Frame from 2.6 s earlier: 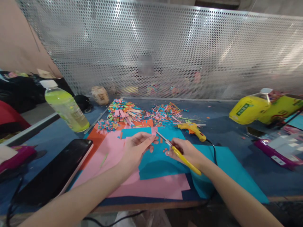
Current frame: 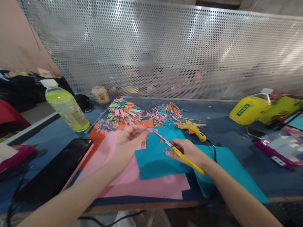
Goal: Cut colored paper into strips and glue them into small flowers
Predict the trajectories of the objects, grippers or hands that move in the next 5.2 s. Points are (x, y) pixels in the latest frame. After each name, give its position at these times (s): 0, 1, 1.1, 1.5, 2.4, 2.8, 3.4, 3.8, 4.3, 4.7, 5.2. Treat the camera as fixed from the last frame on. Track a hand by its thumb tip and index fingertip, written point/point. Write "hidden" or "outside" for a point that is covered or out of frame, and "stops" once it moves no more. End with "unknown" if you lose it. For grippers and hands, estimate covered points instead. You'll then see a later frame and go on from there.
scissors with yellow and red handles: (175, 149) (175, 149) (175, 149) (174, 149) (175, 150) (174, 150) (175, 147) (174, 146) (174, 144) (172, 146) (174, 143)
small pink paper square: (153, 131) (153, 132) (153, 132) (154, 133) (152, 133) (152, 133) (149, 133) (163, 153) (163, 154) (162, 154) hidden
left hand: (150, 133)/(146, 130) (149, 133)/(146, 130) (149, 134)/(146, 129) (151, 135)/(145, 129) (151, 134)/(145, 126) (151, 135)/(145, 127) (150, 133)/(143, 126) (151, 135)/(146, 127) (160, 151)/(158, 140) (161, 151)/(159, 140) (156, 157)/(161, 138)
right hand: (167, 154)/(177, 153) (167, 154)/(178, 153) (167, 154)/(178, 153) (167, 154)/(176, 153) (167, 155)/(177, 154) (167, 154)/(176, 154) (167, 151)/(178, 152) (166, 150)/(176, 149) (161, 151)/(167, 142) (161, 153)/(166, 144) (167, 148)/(173, 142)

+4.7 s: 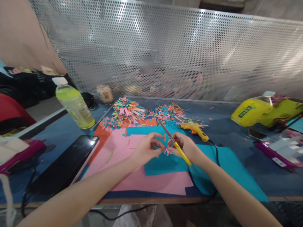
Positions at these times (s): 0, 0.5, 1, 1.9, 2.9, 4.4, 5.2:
small pink paper square: (167, 151) hidden hidden hidden (158, 154) stops
left hand: (166, 149)/(164, 139) (160, 154)/(165, 136) (165, 151)/(167, 137) (168, 148)/(167, 138) (159, 131)/(149, 121) (159, 133)/(149, 125) (158, 133)/(150, 125)
right hand: (166, 151)/(171, 143) (171, 147)/(176, 141) (168, 151)/(173, 144) (167, 147)/(173, 140) (170, 152)/(174, 147) (170, 152)/(177, 149) (171, 151)/(178, 149)

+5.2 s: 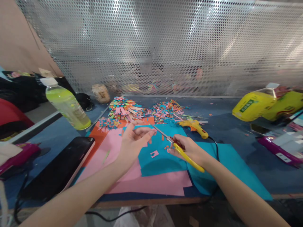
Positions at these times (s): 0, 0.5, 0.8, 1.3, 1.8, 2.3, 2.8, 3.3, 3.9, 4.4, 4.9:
scissors with yellow and red handles: (176, 146) (176, 147) (176, 147) (176, 147) (176, 147) (176, 147) (176, 146) (176, 142) (177, 143) (178, 142) (179, 140)
tiny pink paper cutout: (155, 131) (157, 134) (157, 134) (157, 134) (156, 133) (155, 134) (155, 134) (157, 134) (163, 145) stops
left hand: (153, 132)/(144, 125) (156, 134)/(147, 126) (157, 134)/(147, 126) (156, 134)/(147, 127) (154, 134)/(147, 125) (154, 134)/(147, 125) (155, 134)/(147, 126) (157, 136)/(153, 127) (165, 146)/(163, 136) (166, 145)/(162, 137) (168, 147)/(163, 138)
right hand: (167, 151)/(175, 149) (167, 151)/(175, 150) (168, 151)/(176, 149) (168, 151)/(176, 150) (168, 151)/(178, 150) (168, 151)/(179, 150) (169, 151)/(179, 149) (167, 148)/(174, 145) (164, 149)/(171, 140) stops

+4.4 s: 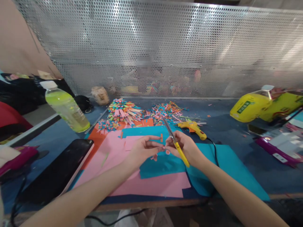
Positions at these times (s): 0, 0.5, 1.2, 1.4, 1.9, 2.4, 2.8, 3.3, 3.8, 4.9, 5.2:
scissors with yellow and red handles: (176, 144) (178, 142) (176, 146) (174, 147) (173, 139) (173, 139) (177, 142) stops
small pink paper square: (154, 158) (154, 158) (154, 158) (154, 158) (154, 158) (154, 158) (146, 150) (147, 150) (166, 103) hidden hidden
tiny pink paper cutout: (163, 148) (163, 148) (164, 150) (162, 151) (153, 140) (145, 129) (144, 129) (144, 129) (145, 131) (153, 139) (154, 139)
left hand: (164, 147)/(161, 139) (166, 149)/(161, 140) (165, 150)/(162, 140) (163, 149)/(161, 140) (155, 181)/(161, 179) (146, 129)/(141, 128) (144, 128)/(138, 128) (145, 129)/(140, 127) (146, 130)/(142, 130) (154, 140)/(154, 135) (153, 139)/(155, 131)
right hand: (164, 150)/(170, 141) (165, 149)/(170, 140) (164, 152)/(170, 144) (163, 153)/(169, 144) (170, 142)/(176, 140) (173, 142)/(177, 138) (150, 154)/(148, 153) (152, 148)/(148, 150) (170, 107)/(165, 104) (156, 140)/(155, 136) (156, 140)/(156, 131)

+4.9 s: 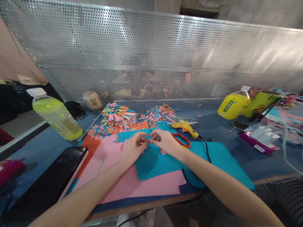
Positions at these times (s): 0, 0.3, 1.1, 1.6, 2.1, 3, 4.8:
yellow hot glue gun: (186, 127) (186, 127) (186, 127) (183, 126) (167, 117) (164, 120) (183, 128)
tiny pink paper cutout: (149, 141) (150, 140) (148, 139) (149, 139) (146, 136) stops
left hand: (150, 142)/(149, 137) (148, 141)/(150, 133) (148, 141)/(150, 141) (148, 140)/(148, 139) (146, 136)/(146, 135) stops
right hand: (151, 141)/(150, 138) (152, 141)/(151, 133) (160, 136)/(157, 137) (180, 129)/(187, 125) (169, 124)/(175, 118) (168, 126)/(171, 123) unknown

